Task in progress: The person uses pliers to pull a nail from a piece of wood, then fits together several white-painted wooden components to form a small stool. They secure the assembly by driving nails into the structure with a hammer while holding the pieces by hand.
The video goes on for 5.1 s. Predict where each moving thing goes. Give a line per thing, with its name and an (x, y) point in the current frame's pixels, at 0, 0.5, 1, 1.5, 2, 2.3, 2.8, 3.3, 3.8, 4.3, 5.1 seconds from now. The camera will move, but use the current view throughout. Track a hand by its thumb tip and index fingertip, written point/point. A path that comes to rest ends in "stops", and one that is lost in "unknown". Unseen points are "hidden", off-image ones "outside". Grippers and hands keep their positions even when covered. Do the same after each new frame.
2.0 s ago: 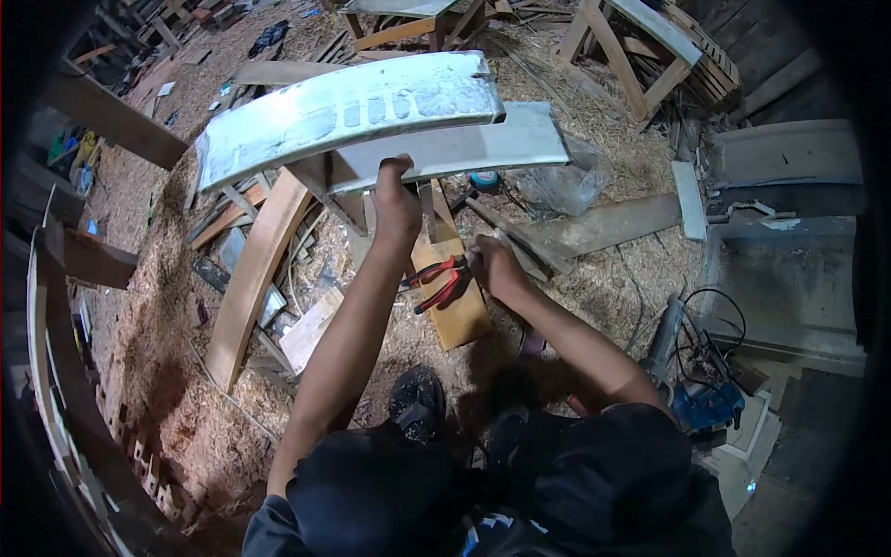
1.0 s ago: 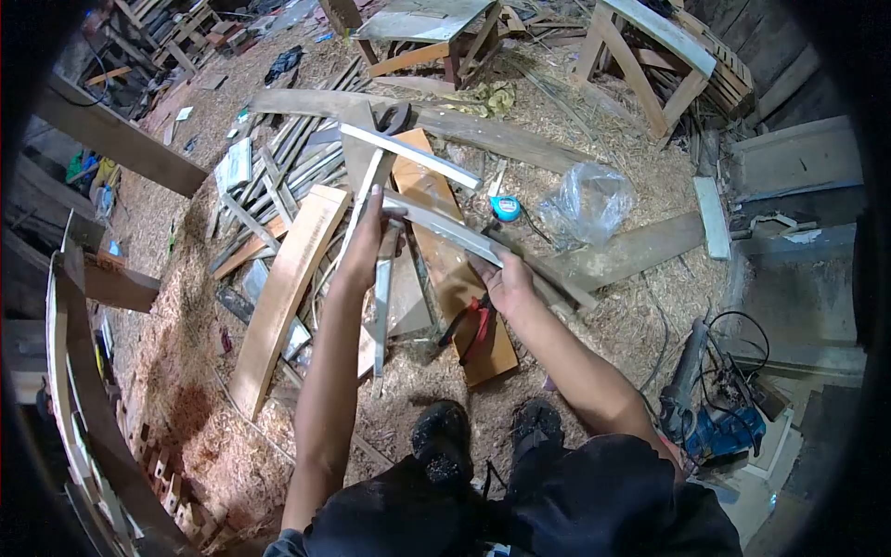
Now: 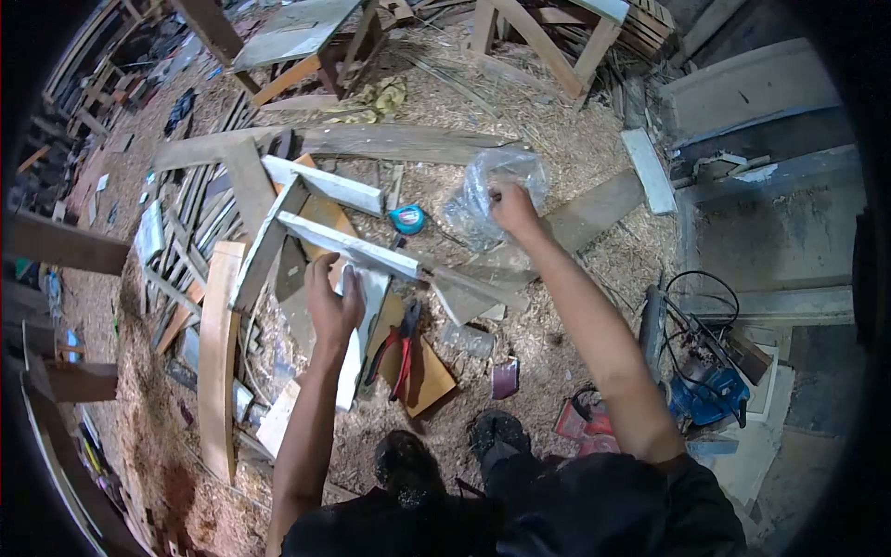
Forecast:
white wooden stool frame: (317, 223) (317, 223) (317, 223) (317, 223) (317, 223) (309, 225) (302, 203) (213, 170) (226, 218) (231, 234) (230, 252)
short white wooden board: (351, 327) (360, 294) (360, 294) (360, 294) (339, 324) (335, 325) (311, 337) (284, 312) (287, 370) (292, 371) (294, 381)
clear plastic bag of nails: (497, 195) (502, 189) (493, 200) (485, 202) (445, 244) (445, 244) (445, 244) (445, 244) (445, 244) hidden hidden
left hand: (348, 270)/(337, 256) (479, 214)/(479, 193) (467, 211)/(469, 195) (423, 193)/(420, 182) (378, 313)/(331, 269) (357, 308)/(336, 270) (327, 311)/(322, 267) (322, 264)/(278, 218) (311, 290)/(297, 241) (322, 295)/(314, 249) (319, 312)/(317, 267)
right hand: (494, 199)/(489, 192) (496, 204)/(488, 187) (484, 204)/(490, 193) (490, 204)/(493, 198) (394, 213)/(389, 205) (363, 232)/(360, 217) (370, 254)/(372, 243) (346, 228)/(316, 200) (337, 255)/(299, 231) (351, 269)/(293, 247) (351, 303)/(317, 274)

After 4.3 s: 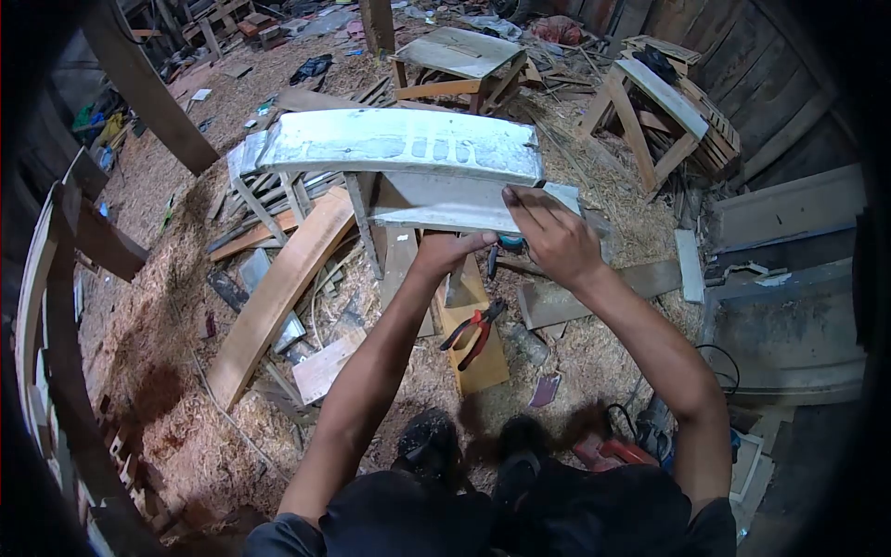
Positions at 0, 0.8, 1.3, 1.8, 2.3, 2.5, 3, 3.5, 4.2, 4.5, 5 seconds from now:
white wooden stool frame: (415, 170) (405, 182) (405, 187) (416, 190) (418, 189) (416, 184) (423, 180) (432, 182) (428, 178) (432, 185) (433, 183)
left hand: (495, 236)/(484, 209) (488, 246)/(484, 221) (493, 248)/(492, 213) (506, 255)/(501, 219) (500, 261)/(497, 232) (487, 256)/(483, 228) (479, 258)/(479, 233) (485, 253)/(486, 226) (488, 245)/(488, 220) (485, 250)/(487, 220) (489, 229)/(482, 208)
right hand: (532, 223)/(511, 189) (521, 246)/(509, 216) (501, 217)/(493, 203) (514, 209)/(506, 193) (502, 199)/(501, 168) (498, 204)/(502, 172) (524, 187)/(516, 166) (517, 194)/(519, 163) (510, 190)/(510, 158) (518, 194)/(517, 164) (519, 196)/(512, 175)

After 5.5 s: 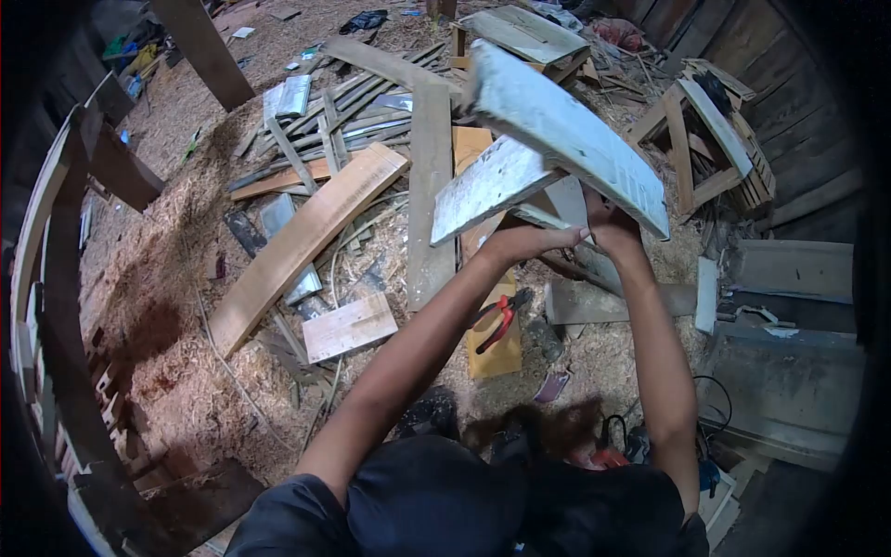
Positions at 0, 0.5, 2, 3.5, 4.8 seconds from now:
white wooden stool frame: (543, 160) (567, 178) (558, 227) (555, 202) (518, 148)
short white wooden board: (487, 230) (471, 245) (504, 243) (504, 238) (518, 258)
left hand: (587, 234)/(586, 215) (571, 262)/(563, 208) (539, 257)/(518, 247) (534, 256)/(544, 228) (559, 229)/(556, 193)
right hand: (577, 185)/(590, 169) (588, 191)/(580, 190) (539, 247)/(527, 252) (567, 231)/(561, 227) (571, 190)/(572, 156)

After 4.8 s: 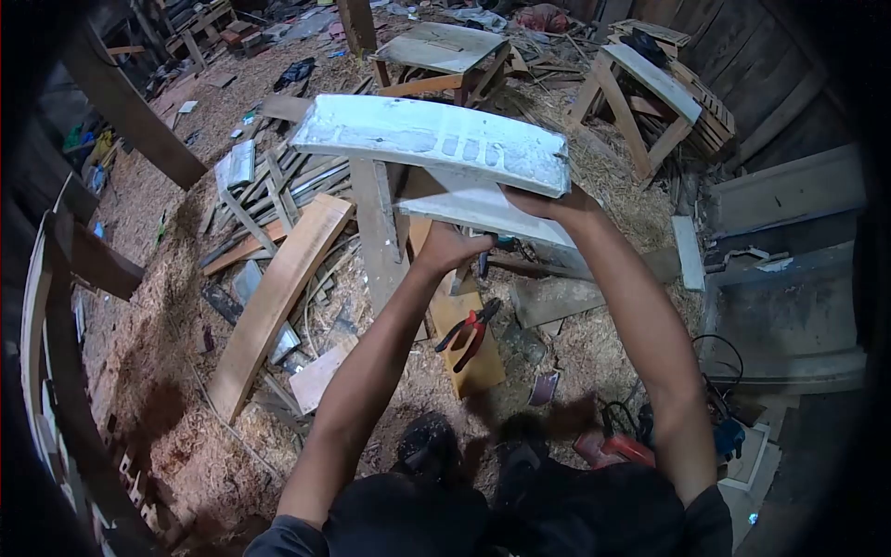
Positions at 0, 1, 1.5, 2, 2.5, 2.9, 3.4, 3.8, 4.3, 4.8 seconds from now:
left hand: (494, 236)/(485, 201) (470, 193)/(480, 192) (477, 215)/(479, 210) (475, 217)/(478, 208) (472, 211)/(480, 209) (469, 209)/(478, 210) (469, 212)/(476, 212) (461, 200)/(473, 203) (472, 218)/(474, 195) (484, 212)/(478, 197)
right hand: (501, 193)/(495, 159) (504, 177)/(494, 158) (505, 192)/(501, 170) (499, 204)/(499, 185) (494, 207)/(495, 189) (494, 202)/(496, 188) (492, 202)/(492, 190) (491, 206)/(490, 192) (500, 202)/(497, 191) (505, 201)/(502, 188)

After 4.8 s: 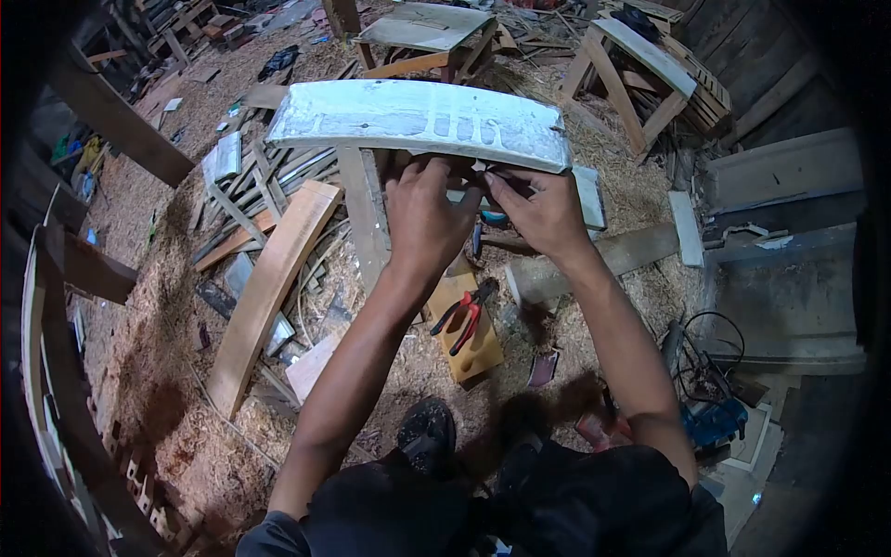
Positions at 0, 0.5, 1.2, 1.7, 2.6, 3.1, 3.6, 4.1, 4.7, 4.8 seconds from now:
left hand: (472, 190)/(465, 174) (469, 189)/(469, 182) (456, 183)/(453, 171) (450, 189)/(446, 176) (463, 193)/(463, 180) (463, 194)/(466, 178) (465, 194)/(473, 182) (468, 193)/(475, 182) (473, 200)/(482, 185) (477, 202)/(485, 186)
right hand: (493, 177)/(491, 164) (504, 181)/(501, 164) (498, 218)/(485, 178) (487, 217)/(478, 177) (503, 221)/(491, 163) (499, 226)/(490, 166) (500, 231)/(503, 162) (502, 224)/(502, 161) (509, 234)/(514, 167) (515, 236)/(519, 170)

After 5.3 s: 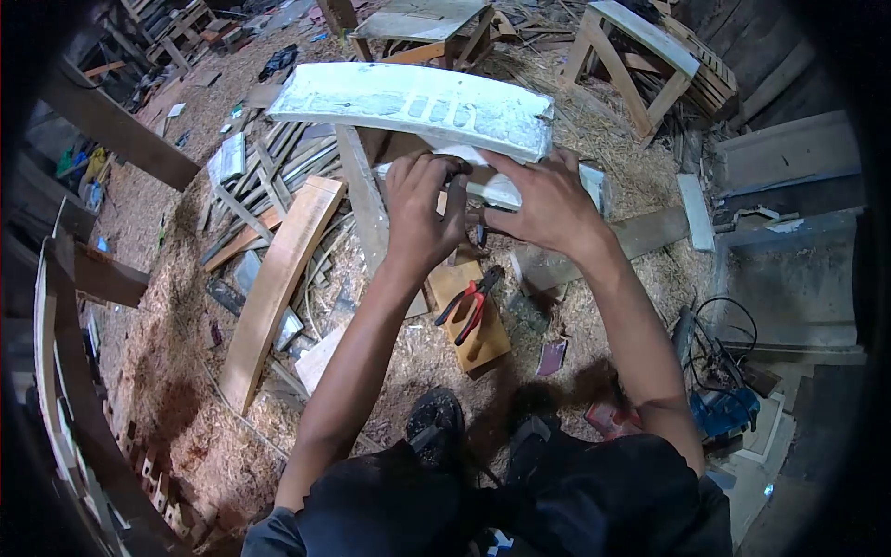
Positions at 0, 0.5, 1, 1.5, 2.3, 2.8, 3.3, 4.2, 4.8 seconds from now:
white wooden stool frame: (420, 128) (416, 125) (431, 118) (494, 193) (475, 199) (442, 75) (388, 106) (358, 137) (375, 133)
short white wooden board: (450, 244) (450, 244) (446, 224) (460, 199) (397, 244) (397, 244) (397, 244) (397, 244) (387, 243)
left hand: (457, 180)/(456, 169) (401, 223)/(411, 223) (463, 232)/(445, 219) (447, 230)/(418, 223) (373, 237)/(384, 248) (360, 196)/(370, 211) (377, 215)/(358, 224) (349, 168)/(349, 180) (365, 157)/(357, 159)
right hand: (494, 214)/(485, 151) (469, 213)/(474, 139) (473, 207)/(480, 142) (506, 200)/(480, 210) (499, 183)/(499, 170) (451, 103)/(454, 105) (411, 134)/(423, 138) (383, 159)/(397, 144) (408, 221)/(442, 200)

